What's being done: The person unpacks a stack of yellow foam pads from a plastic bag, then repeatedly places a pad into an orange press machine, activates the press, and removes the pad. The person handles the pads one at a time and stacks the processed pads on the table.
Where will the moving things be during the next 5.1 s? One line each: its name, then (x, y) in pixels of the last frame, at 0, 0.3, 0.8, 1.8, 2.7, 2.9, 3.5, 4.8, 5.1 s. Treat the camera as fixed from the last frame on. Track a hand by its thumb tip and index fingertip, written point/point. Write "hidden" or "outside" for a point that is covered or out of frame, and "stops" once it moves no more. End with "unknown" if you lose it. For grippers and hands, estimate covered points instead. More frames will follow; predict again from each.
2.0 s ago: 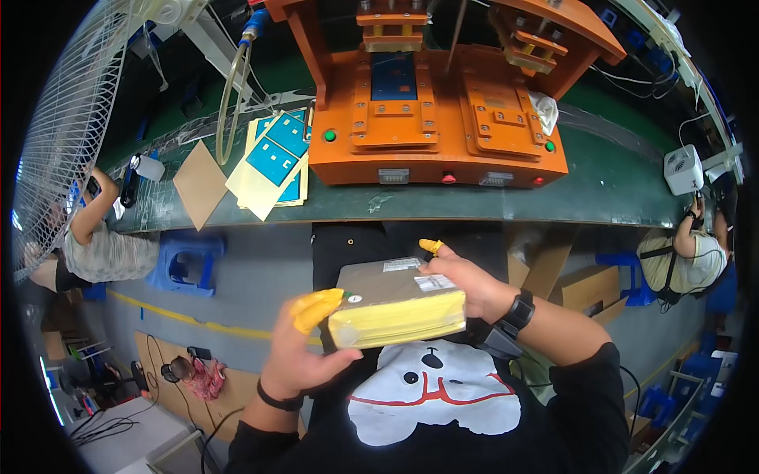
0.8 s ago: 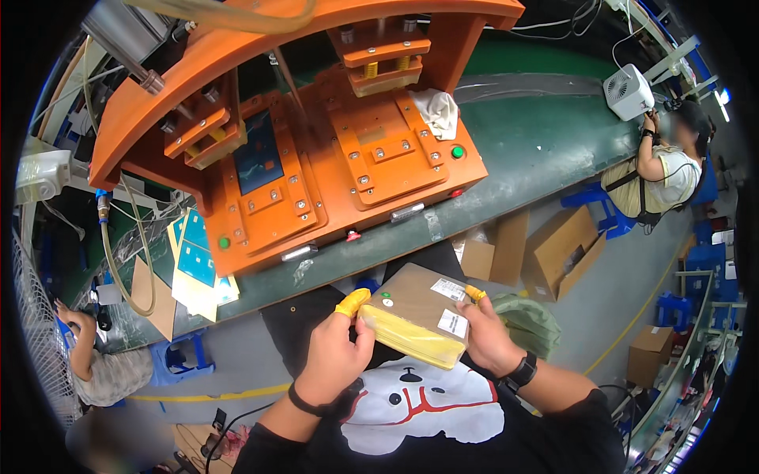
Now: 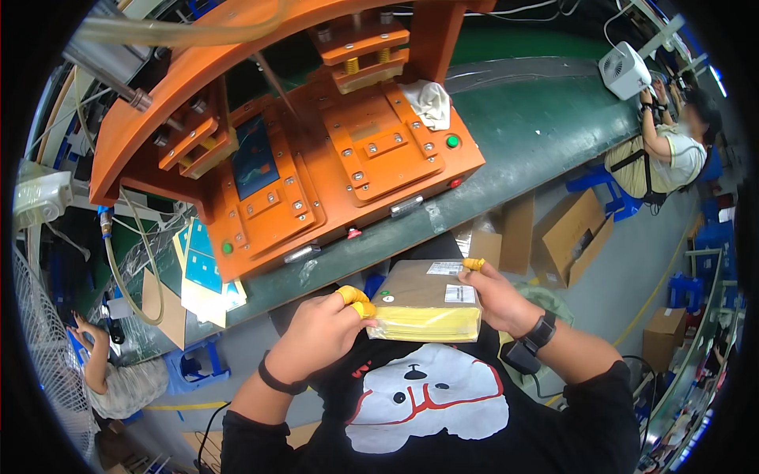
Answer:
stack of yellow sheets with blue pads: (425, 306) (437, 297) (426, 296) (420, 282) (418, 281) (411, 263) (414, 274) (392, 284) (387, 308)
clear plastic bag with labels: (425, 301) (437, 294) (423, 297) (419, 283) (416, 282) (409, 262) (414, 274) (392, 284) (387, 308)
left hand: (372, 327)/(365, 316) (382, 319)/(373, 309) (384, 314)/(397, 308) (385, 311)/(388, 297) (381, 300)/(386, 299) (380, 292)/(365, 262) (405, 289)/(397, 276) (393, 295)/(394, 289) (388, 315)/(386, 313)
right hand: (461, 273)/(456, 267) (479, 260)/(479, 242) (432, 321)/(433, 278) (432, 304)/(427, 258) (432, 300)/(425, 252) (420, 288)/(425, 239) (412, 299)/(418, 251) (415, 308)/(423, 289) (416, 344)/(421, 317)

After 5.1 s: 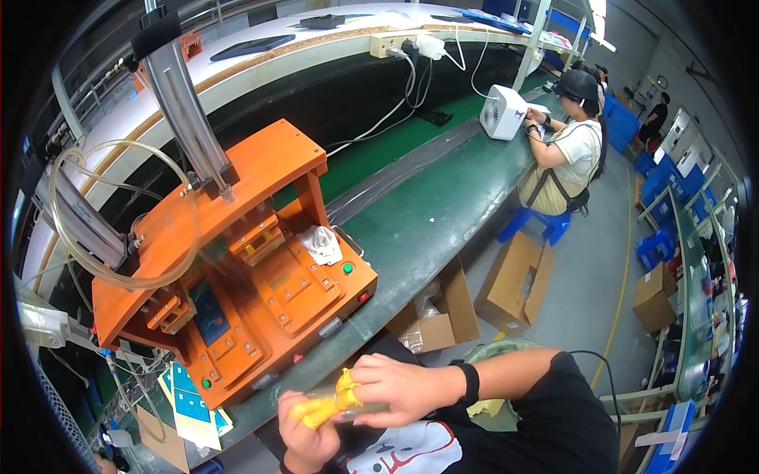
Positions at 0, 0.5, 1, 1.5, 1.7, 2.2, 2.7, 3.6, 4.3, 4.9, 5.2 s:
stack of yellow sheets with blue pads: (332, 403) (325, 432) (312, 423) (324, 432) (304, 424) (319, 432) (329, 443) (327, 417) (334, 429) (357, 414) (349, 410)
clear plastic bag with labels: (332, 403) (325, 432) (309, 421) (324, 430) (304, 423) (318, 430) (329, 442) (327, 417) (335, 430) (357, 414) (349, 410)
black plastic housing: (435, 117) (435, 117) (435, 117) (435, 117) (435, 117) (435, 117) (435, 117) (435, 117) (435, 117) (435, 117) (356, 168)
left hand: (338, 409)/(333, 407) (321, 435)/(317, 435) (344, 450)/(327, 439) (348, 469)/(330, 461) (359, 461)/(341, 447) outside outside (302, 427)/(293, 429) (312, 437)/(313, 436) (338, 429)/(338, 430) (321, 425)/(326, 429)
right hand: (363, 424)/(358, 403) (363, 462)/(361, 443) (349, 447)/(351, 436) (370, 456)/(373, 444) (348, 453)/(359, 441) (377, 465)/(385, 455) (391, 461)/(398, 452) (375, 427)/(392, 413) (354, 444)/(333, 415) (374, 268)/(369, 247) (371, 176)/(365, 167)

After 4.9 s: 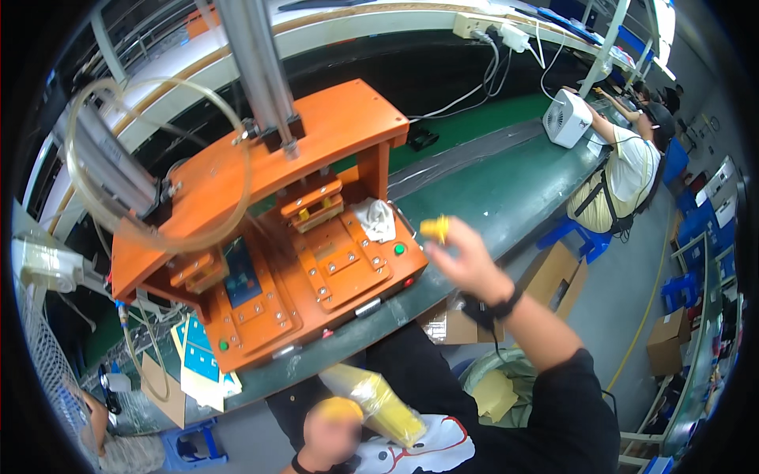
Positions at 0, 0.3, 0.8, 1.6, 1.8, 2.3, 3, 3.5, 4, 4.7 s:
stack of yellow sheets with blue pads: (377, 403) (371, 397) (372, 393) (381, 410) (360, 444) (327, 445) (335, 429) (334, 425) (324, 423) (297, 423)
clear plastic bag with labels: (377, 403) (371, 397) (372, 393) (377, 408) (357, 442) (321, 439) (328, 425) (330, 423) (325, 419) (297, 423)
brown cardboard cover sheet: hidden hidden hidden hidden hidden (325, 457) (334, 437) (334, 433) (325, 438) hidden
black plastic housing: (421, 139) (414, 140) (425, 171) (438, 223) stops
left hand: (354, 414)/(354, 416) (339, 408)/(342, 412) (344, 401)/(349, 406) (363, 410)/(360, 409) (327, 436)/(322, 432) (331, 432)/(317, 433) (332, 412)/(330, 406) (337, 397)/(333, 389) (333, 389)/(320, 384) (277, 418)/(271, 416)
right hand: (426, 255)/(425, 232) (431, 158)/(426, 147) (444, 176)/(445, 178) (381, 425)/(377, 387) (339, 449)/(345, 427) (344, 428)/(340, 423) (346, 394)/(350, 393) (345, 388)/(343, 382) (331, 429)/(336, 405) (316, 439)/(307, 406)

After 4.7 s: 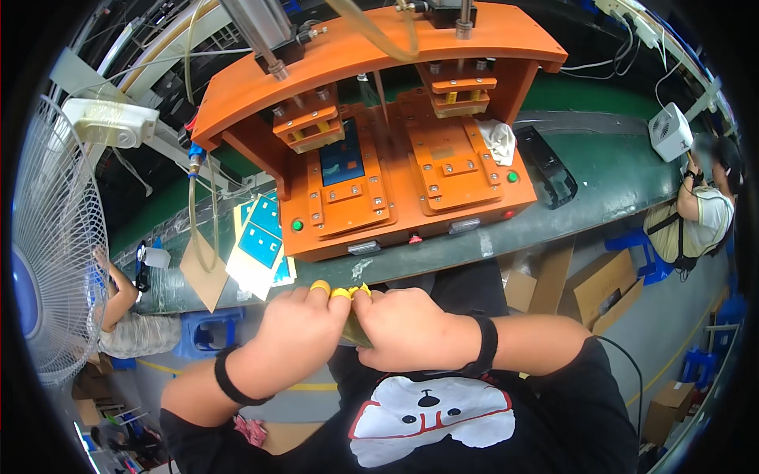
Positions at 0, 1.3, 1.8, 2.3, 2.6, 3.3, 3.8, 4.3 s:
stack of yellow sheets with blue pads: (353, 326) (348, 327) (363, 342) (361, 349) (358, 347) (339, 337) (353, 329) (343, 306)
clear plastic bag with labels: (353, 326) (343, 326) (359, 339) (361, 349) (358, 345) (338, 333) (349, 325) (343, 308)
left hand: (334, 315)/(329, 311) (336, 335)/(327, 294) (331, 346)/(322, 322) (324, 353)/(314, 345) (323, 344)/(308, 334) (303, 317)/(296, 314) (311, 304)/(312, 296) (286, 306)/(284, 283)
right hand: (366, 349)/(370, 311) (355, 356)/(361, 307) (347, 332)/(364, 325) (329, 332)/(355, 323) (328, 326)/(354, 319) (363, 369)/(347, 326) (381, 349)/(350, 304) (376, 323)/(375, 256)

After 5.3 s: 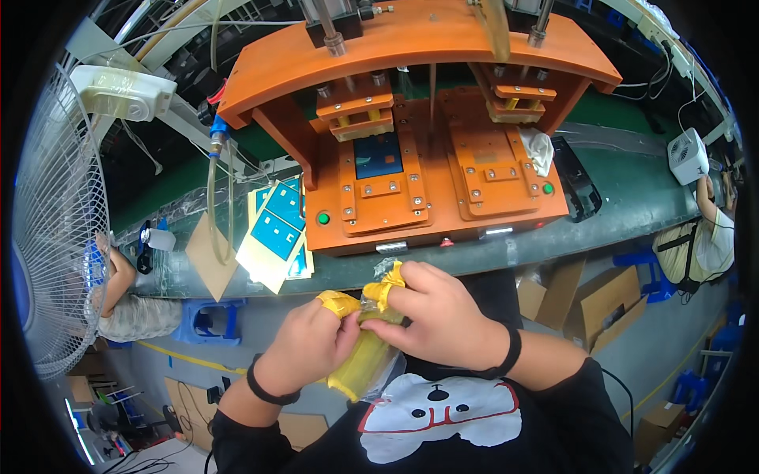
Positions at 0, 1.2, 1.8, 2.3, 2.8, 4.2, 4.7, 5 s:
stack of yellow sheets with blue pads: (365, 353) (361, 348) (320, 339) (456, 328) (465, 325) (409, 350) (396, 344) (403, 348)
clear plastic bag with labels: (368, 353) (362, 342) (316, 345) (474, 347) (577, 378) hidden hidden hidden
brown cardboard cover sheet: hidden hidden (318, 353) (461, 335) (466, 330) (405, 372) (413, 362) (446, 346)
left hand: (352, 318)/(350, 309) (373, 401)/(344, 337) (273, 383)/(259, 335) (392, 353)/(388, 308) (420, 330)/(424, 298) (352, 405)/(349, 392) (332, 373)/(343, 342) (351, 364)/(353, 332)
right hand: (380, 327)/(395, 311) (364, 278)/(361, 288) (369, 332)/(365, 291) (547, 335)/(539, 331) (609, 396)/(599, 397) (483, 338)/(443, 310) (467, 354)/(447, 313) (491, 319)/(473, 291)

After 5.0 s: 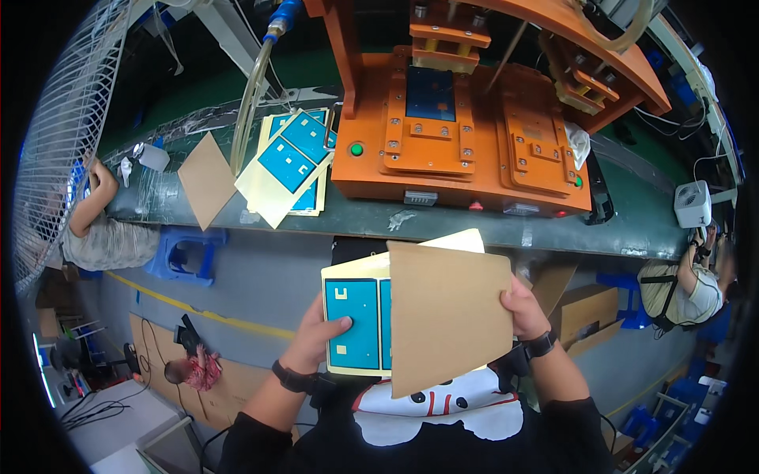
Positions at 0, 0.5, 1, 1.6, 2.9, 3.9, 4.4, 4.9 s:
stack of yellow sheets with blue pads: (403, 310) (387, 310) (373, 292) (291, 257) (203, 180) stops
brown cardboard cover sheet: (448, 315) (471, 277) (384, 319) (315, 282) (503, 392) hidden hidden hidden
black plastic housing: (642, 140) (642, 140) (642, 140) (642, 140) (642, 140) (570, 181) (506, 214) (433, 148)
left hand: (349, 319)/(352, 285) (337, 323)/(339, 289) (323, 304)/(321, 265) (262, 299)/(271, 280) (166, 199)/(163, 192) (365, 259)/(369, 249) (350, 205)/(354, 188) (364, 190)/(361, 165)
right hand: (501, 295)/(483, 264) (517, 278)/(496, 258) (431, 295)/(422, 254) (364, 280)/(355, 252) (516, 390)/(517, 392) (595, 124)/(592, 117) (587, 311)/(587, 297) (435, 171)/(438, 144)

